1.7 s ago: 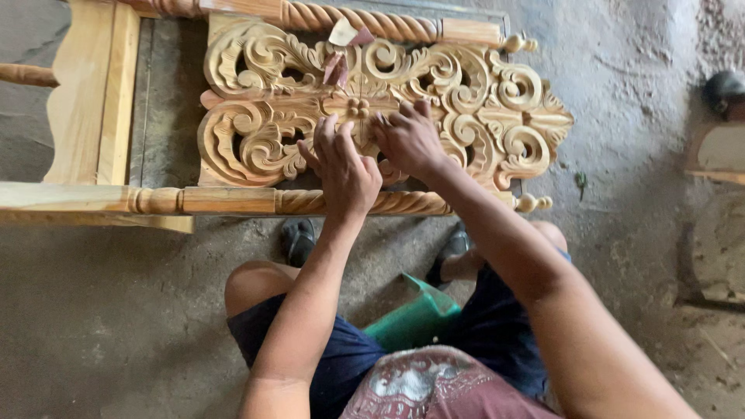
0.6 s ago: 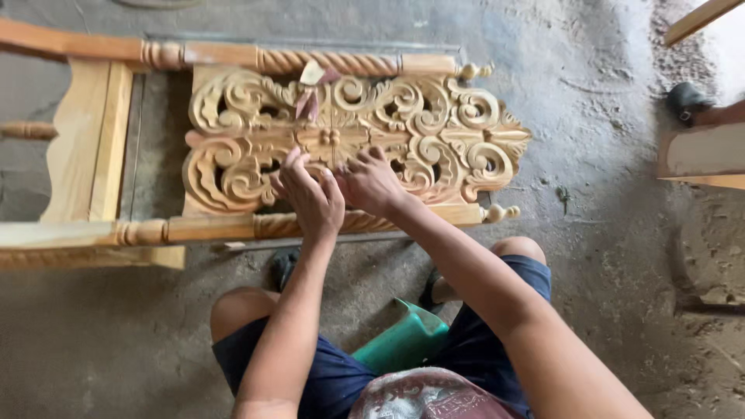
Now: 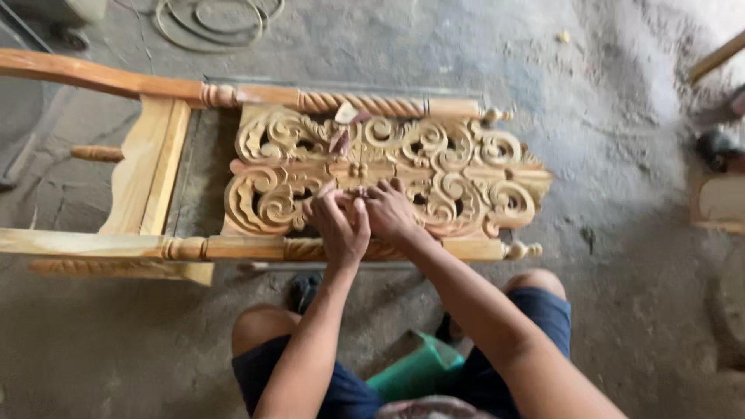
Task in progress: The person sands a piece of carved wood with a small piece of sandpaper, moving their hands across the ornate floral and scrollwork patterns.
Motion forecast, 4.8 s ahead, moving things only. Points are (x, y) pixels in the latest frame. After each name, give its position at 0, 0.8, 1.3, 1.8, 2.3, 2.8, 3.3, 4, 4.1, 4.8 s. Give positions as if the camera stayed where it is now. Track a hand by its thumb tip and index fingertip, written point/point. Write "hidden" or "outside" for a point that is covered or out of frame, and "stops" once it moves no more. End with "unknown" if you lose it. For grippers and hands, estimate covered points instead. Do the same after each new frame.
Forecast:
small worn pink sandpaper scrap: hidden hidden hidden hidden (381, 219) (385, 219) (387, 235) (349, 160) (349, 162) (345, 172)
left hand: (360, 199)/(340, 191) (347, 191)/(335, 180) (341, 190)/(332, 181) (337, 190)/(329, 180) (328, 189)/(324, 185) (391, 246)/(376, 225) (414, 259)/(398, 218) (353, 165)/(353, 159) (344, 174)/(347, 168) (349, 174)/(351, 173)
right hand: (354, 213)/(347, 197) (337, 197)/(339, 188) (368, 192)/(378, 196) (352, 184)/(361, 181) (379, 233)/(386, 239) (395, 270)/(396, 221) (400, 235)/(405, 209) (387, 214)/(392, 183) stops

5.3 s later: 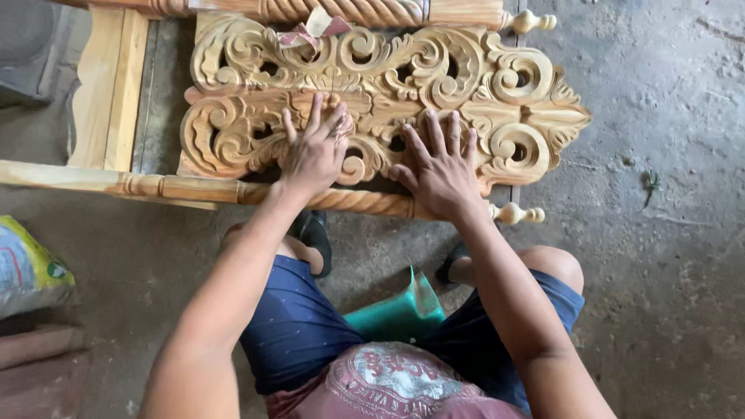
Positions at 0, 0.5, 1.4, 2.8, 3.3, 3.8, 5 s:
small worn pink sandpaper scrap: (342, 123) (347, 119) (357, 111) (312, 99) stops
flat maroon sandpaper with cream backing: (325, 23) (325, 23) (325, 23) (336, 20) (347, 138) (369, 237) (453, 206)
left hand: (353, 124)/(359, 103) (336, 100)/(332, 118) (362, 130)/(380, 121) (335, 20)/(326, 28) (340, 127)/(348, 126) (367, 220)/(372, 212) outside
right hand: (394, 166)/(409, 124) (393, 165)/(408, 123) (392, 163)/(405, 119) (394, 165)/(408, 121) (444, 175)/(454, 139) outside (457, 199)/(470, 202)

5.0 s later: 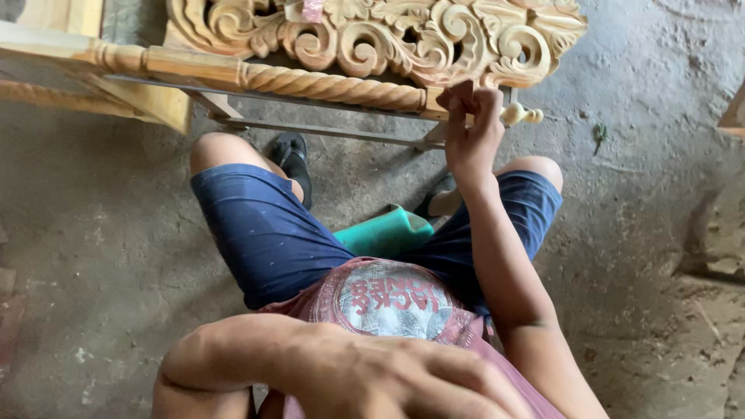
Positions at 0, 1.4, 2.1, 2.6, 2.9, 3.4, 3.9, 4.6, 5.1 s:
small worn pink sandpaper scrap: (306, 10) (306, 10) (306, 10) (306, 10) (306, 10) (306, 10) outside outside outside
folded worn maroon sandpaper: outside outside outside outside outside outside outside (398, 68) (421, 92)
flat maroon sandpaper with cream backing: (458, 97) (357, 44) (349, 55) (343, 62) (369, 59) (409, 54) (354, 35) (283, 11) (283, 11)
left hand: outside (335, 39)/(327, 5) (326, 45)/(327, 22) (319, 42)/(319, 23) (367, 73)/(372, 63) (343, 35)/(318, 11) outside (390, 69)/(394, 81) (406, 99)/(394, 90)
right hand: (457, 98)/(470, 99) (368, 49)/(359, 28) (378, 65)/(357, 51) (355, 90)/(341, 75) (391, 64)/(392, 65) (420, 72)/(427, 62) outside (401, 94)/(408, 87) (427, 108)/(434, 96)

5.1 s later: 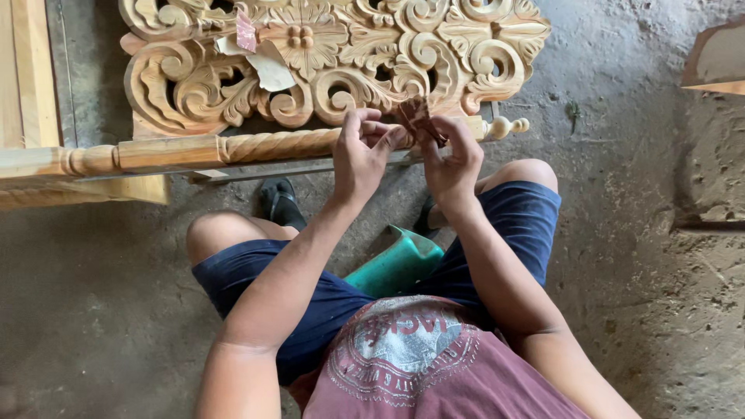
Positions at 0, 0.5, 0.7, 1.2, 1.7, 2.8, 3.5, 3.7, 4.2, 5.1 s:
folded worn maroon sandpaper: (416, 120) (386, 124) (390, 109) hidden hidden hidden hidden hidden hidden (346, 14)
left hand: (401, 129)/(383, 118) (387, 132)/(390, 130) (386, 120)/(388, 121) (354, 94)/(341, 62) (347, 83)/(335, 46) (347, 95)/(339, 66) (343, 98)/(337, 67) (348, 95)/(339, 58) (358, 107)/(347, 64) (349, 89)/(327, 56)
right hand: (422, 133)/(428, 120) (390, 154)/(388, 109) (398, 120)/(402, 105) (413, 58)/(431, 78) (390, 34)/(408, 28) (421, 20)/(431, 42) (403, 41)/(419, 57) (398, 28)/(411, 45) (389, 27)/(404, 39) (350, 8)/(358, 14)

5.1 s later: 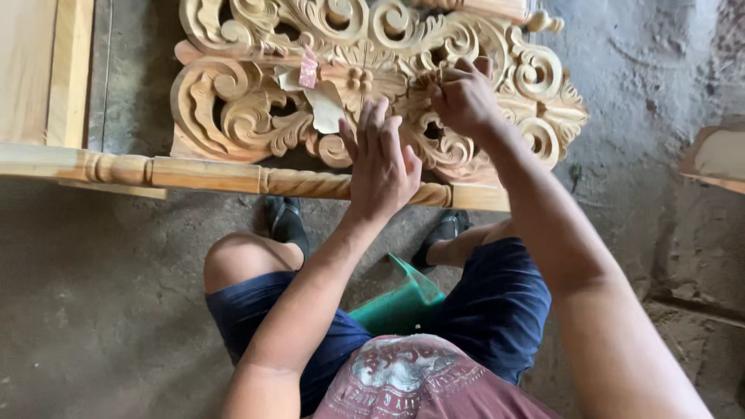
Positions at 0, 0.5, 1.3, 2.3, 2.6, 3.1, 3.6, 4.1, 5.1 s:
folded worn maroon sandpaper: (428, 81) hidden hidden (454, 58) (441, 81) (433, 77) (424, 73) (416, 70) (420, 195)
left hand: (405, 143)/(393, 110) (403, 145)/(392, 113) (405, 150)/(393, 118) (397, 146)/(393, 119) (394, 145)/(390, 115) (395, 144)/(391, 118) (395, 147)/(391, 120) (395, 142)/(391, 118) (428, 214)/(425, 198)
right hand: (425, 67)/(427, 69) (442, 51)/(443, 63) (427, 59)/(430, 62) (458, 80)/(456, 89) (439, 100)/(433, 72) (406, 73)/(399, 52) (406, 74)/(397, 67) (419, 79)/(402, 62) (437, 197)/(434, 194)

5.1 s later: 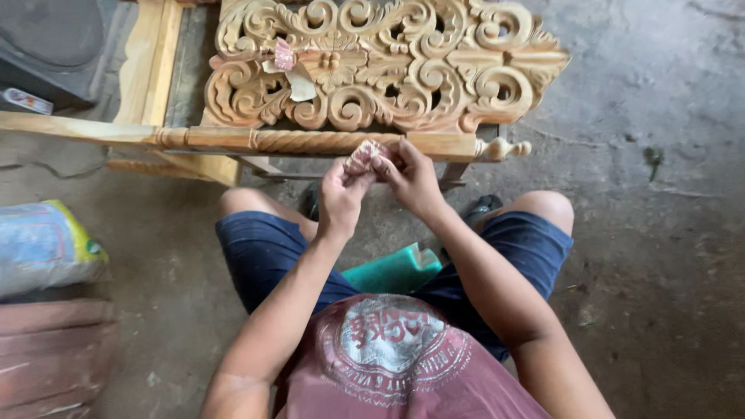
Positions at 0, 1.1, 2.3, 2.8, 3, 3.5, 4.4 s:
folded worn maroon sandpaper: (364, 157) (361, 162) (389, 104) (375, 102) (384, 115) (386, 114) (362, 88)
left hand: (374, 174)/(371, 162) (343, 170)/(357, 174) (273, 376)/(300, 364) (306, 398)/(317, 398) (314, 397)/(330, 408) (341, 100)/(304, 52) (312, 82)/(285, 57)
right hand: (379, 159)/(381, 159) (369, 181)/(365, 173) (383, 105)/(397, 114) (373, 109)/(388, 122) (378, 120)/(387, 127) (382, 119)/(392, 122) (362, 89)/(382, 104)

